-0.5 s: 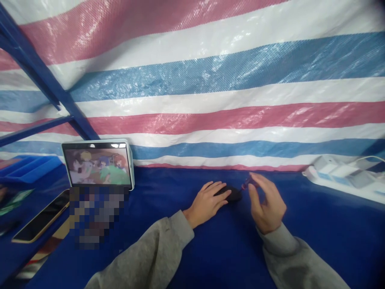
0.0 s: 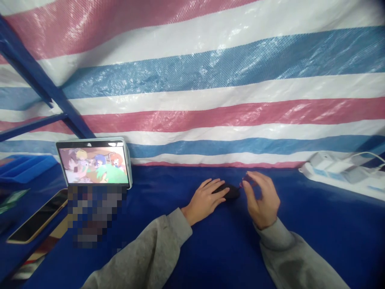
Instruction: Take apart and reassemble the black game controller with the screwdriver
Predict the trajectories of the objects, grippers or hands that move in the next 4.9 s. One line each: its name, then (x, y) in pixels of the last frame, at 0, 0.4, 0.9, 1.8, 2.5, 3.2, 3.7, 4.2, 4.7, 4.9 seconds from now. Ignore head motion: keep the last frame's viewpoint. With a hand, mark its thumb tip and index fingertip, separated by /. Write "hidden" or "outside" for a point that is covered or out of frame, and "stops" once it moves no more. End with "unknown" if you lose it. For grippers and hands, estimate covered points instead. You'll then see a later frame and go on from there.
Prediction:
right hand: (246, 182)/(247, 173) (250, 184)/(246, 171) (252, 182)/(249, 170) (252, 182)/(251, 170) (252, 182)/(250, 172) (252, 183)/(250, 173) (253, 181)/(252, 170) (253, 181)/(254, 167) (254, 181)/(255, 171) (251, 181)/(252, 172)

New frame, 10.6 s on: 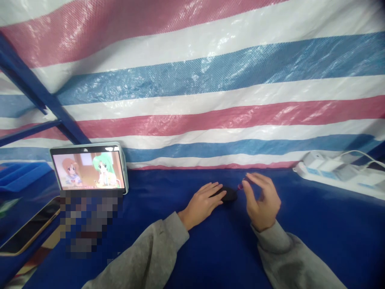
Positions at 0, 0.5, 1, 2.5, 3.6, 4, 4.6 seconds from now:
black mouse-shaped controller: (224, 194) (224, 194) (223, 194) (224, 195) (225, 195) (233, 199) (234, 200)
small screwdriver with a purple handle: (244, 184) (244, 184) (243, 183) (244, 183) (244, 183) (252, 188) (251, 190)
left hand: (223, 203)/(227, 193) (223, 203)/(227, 193) (222, 202)/(227, 193) (223, 203)/(227, 193) (217, 204)/(228, 194) (224, 210)/(236, 198) (222, 211)/(236, 199)
right hand: (245, 183)/(246, 175) (248, 183)/(246, 173) (245, 184)/(250, 175) (248, 183)/(249, 175) (244, 184)/(249, 174) (253, 183)/(256, 172) (253, 187)/(256, 177)

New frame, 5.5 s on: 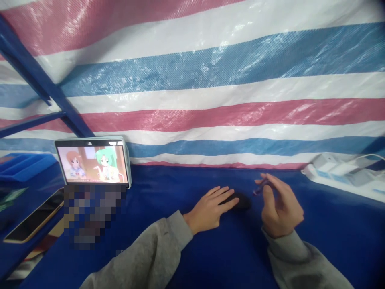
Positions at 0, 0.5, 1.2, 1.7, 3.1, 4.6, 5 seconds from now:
black mouse-shaped controller: (236, 201) (237, 201) (234, 198) (228, 196) stops
small screwdriver with a purple handle: (260, 189) (260, 192) (257, 190) (245, 184) (250, 188) stops
left hand: (224, 209)/(239, 200) (221, 210)/(239, 200) (219, 207)/(237, 198) (216, 204)/(231, 197) (219, 204)/(233, 198) stops
right hand: (264, 187)/(265, 176) (260, 187)/(264, 179) (260, 188)/(261, 177) (246, 182)/(245, 168) (252, 187)/(253, 178) (252, 184)/(255, 177) (253, 184)/(255, 174)

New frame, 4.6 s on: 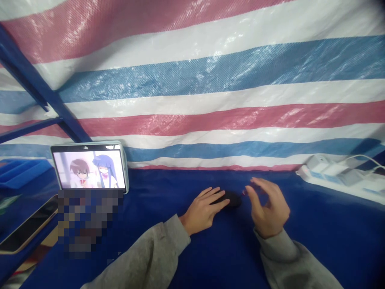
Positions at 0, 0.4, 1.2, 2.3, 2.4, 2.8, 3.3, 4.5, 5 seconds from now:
black mouse-shaped controller: (228, 199) (228, 199) (227, 199) (228, 200) (227, 198) (223, 194) (219, 193) (221, 196) (221, 195)
small screwdriver with a purple handle: (247, 190) (247, 191) (247, 191) (249, 182) (251, 185) (243, 207) (239, 224) stops
left hand: (218, 208)/(231, 201) (218, 208)/(230, 201) (218, 208)/(231, 200) (218, 208)/(231, 202) (218, 208)/(230, 201) (216, 205)/(224, 192) (208, 190)/(216, 184) (212, 194)/(216, 192) (212, 195)/(215, 197)
right hand: (249, 187)/(251, 180) (250, 187)/(252, 177) (251, 189)/(251, 179) (245, 185)/(250, 172) (252, 183)/(259, 170) (242, 193)/(242, 186) (231, 194)/(234, 180) (226, 203)/(225, 188) (227, 201)/(226, 185)

